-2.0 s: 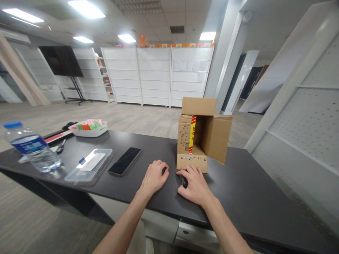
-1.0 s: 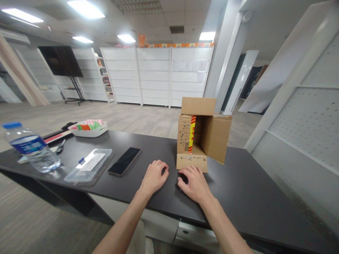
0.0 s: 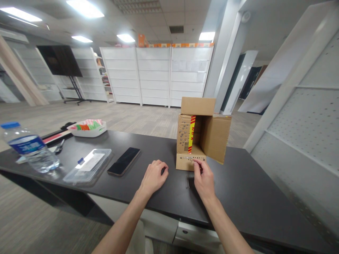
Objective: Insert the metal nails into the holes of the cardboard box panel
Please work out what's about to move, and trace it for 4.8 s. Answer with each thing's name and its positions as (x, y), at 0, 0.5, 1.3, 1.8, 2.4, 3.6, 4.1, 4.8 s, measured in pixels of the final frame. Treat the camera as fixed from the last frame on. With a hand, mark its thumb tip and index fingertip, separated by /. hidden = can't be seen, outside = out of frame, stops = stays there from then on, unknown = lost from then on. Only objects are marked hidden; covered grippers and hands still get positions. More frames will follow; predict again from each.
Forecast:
right hand: (196, 163)/(192, 161) (196, 164)/(192, 162) (195, 164)/(192, 163) (197, 164)/(192, 161) (192, 166)/(192, 154) (192, 167)/(192, 158) stops

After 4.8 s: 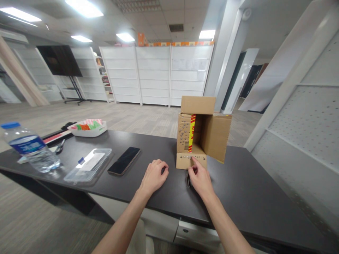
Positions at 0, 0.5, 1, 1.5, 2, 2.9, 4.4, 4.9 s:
left hand: (166, 169)/(168, 170) (166, 168)/(168, 170) (167, 167)/(164, 173) (167, 158)/(166, 162) stops
right hand: (191, 167)/(191, 156) (192, 167)/(190, 159) (191, 168)/(187, 167) (191, 167)/(187, 169) (191, 167)/(187, 169) (190, 168)/(186, 170) (191, 187)/(183, 174) (190, 186)/(184, 175)

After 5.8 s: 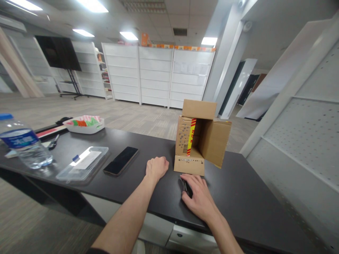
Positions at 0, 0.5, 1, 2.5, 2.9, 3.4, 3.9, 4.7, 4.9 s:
thin metal nail: (185, 186) (185, 185) hidden (195, 161) (195, 161) (194, 160) stops
right hand: (187, 192)/(180, 178) (186, 189)/(180, 180) (187, 179)/(181, 177) (201, 160)/(198, 159) (201, 160)/(197, 159) (199, 161)/(197, 159) (198, 163)/(194, 161) stops

